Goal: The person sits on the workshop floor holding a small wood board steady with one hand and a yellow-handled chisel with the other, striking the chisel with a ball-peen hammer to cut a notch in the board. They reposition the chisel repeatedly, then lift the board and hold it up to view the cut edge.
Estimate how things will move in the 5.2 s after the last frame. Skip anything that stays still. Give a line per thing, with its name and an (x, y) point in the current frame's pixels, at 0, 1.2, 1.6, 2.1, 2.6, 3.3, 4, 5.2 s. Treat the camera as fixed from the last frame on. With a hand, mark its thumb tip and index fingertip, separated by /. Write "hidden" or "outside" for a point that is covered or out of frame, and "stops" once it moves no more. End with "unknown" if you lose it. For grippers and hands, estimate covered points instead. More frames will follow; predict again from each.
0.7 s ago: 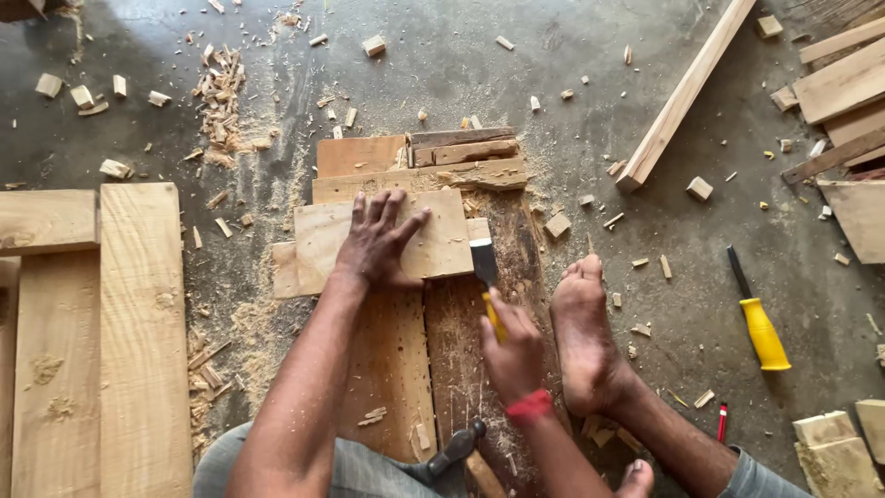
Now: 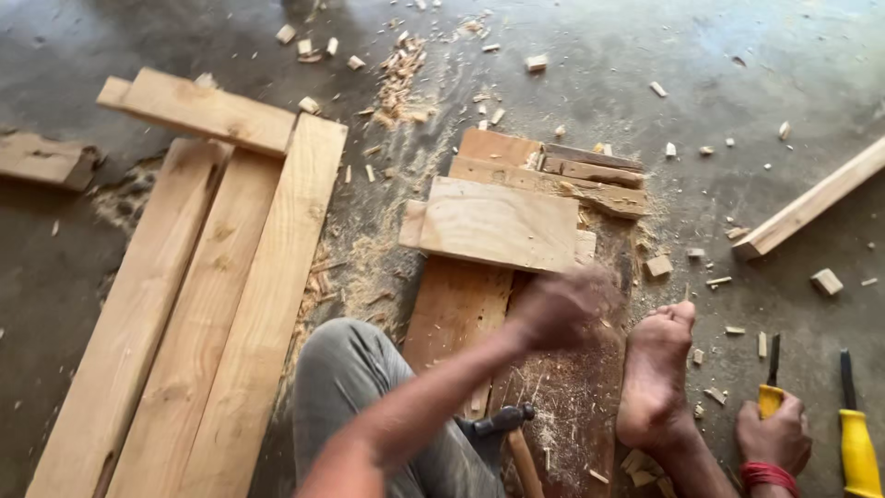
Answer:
small wooden board with tenons: (498, 225) (572, 228) (601, 203) (620, 235) (586, 230) (484, 211) (409, 246) (566, 313)
long mortised plank with short crosspiece: (267, 325) (267, 325) (293, 347) (286, 318) (281, 342) (292, 323) (287, 362) (331, 313)
left hand: (611, 327)/(589, 309) (289, 384)/(224, 369) (290, 489)/(225, 479) (233, 456)/(182, 460) (226, 479)/(207, 455) outside/(240, 484) outside (338, 372)/(322, 350)
right hand: (743, 390)/(772, 391) (555, 259)/(570, 227) (599, 226)/(620, 209) (614, 248)/(635, 228) (592, 252)/(614, 229) (539, 194)/(509, 180) (440, 231)/(421, 209) (537, 245)/(523, 265)

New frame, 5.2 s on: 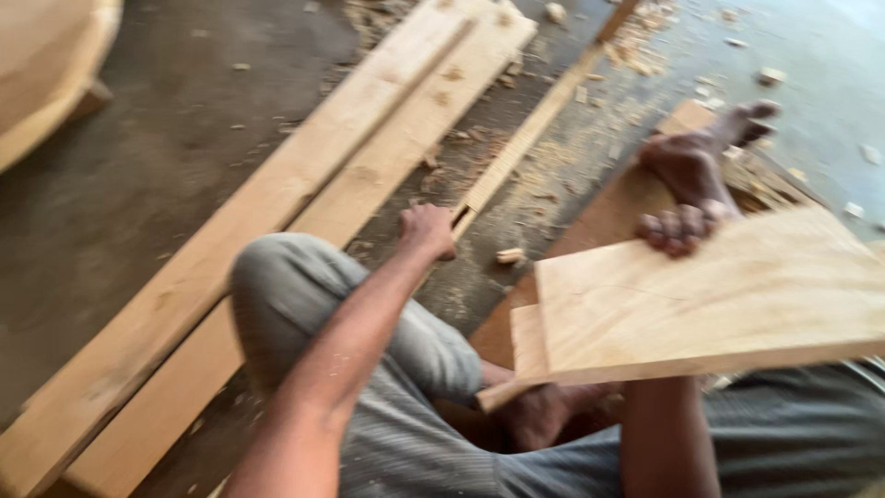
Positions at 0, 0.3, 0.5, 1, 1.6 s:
small wooden board with tenons: (705, 302) (715, 324) (714, 310) (603, 307) (419, 160)
ball-peen hammer with wooden handle: (503, 394) (503, 394) (503, 394) (520, 381) (540, 365)
left hand: (447, 257)/(440, 233) (459, 249)/(435, 230) (467, 218)/(441, 226) (506, 263)/(573, 300) (436, 224)/(427, 207)
right hand: (735, 225)/(716, 235) (732, 261)/(716, 266) (745, 287)/(729, 275) (761, 184)/(741, 153) (585, 337)/(605, 331)

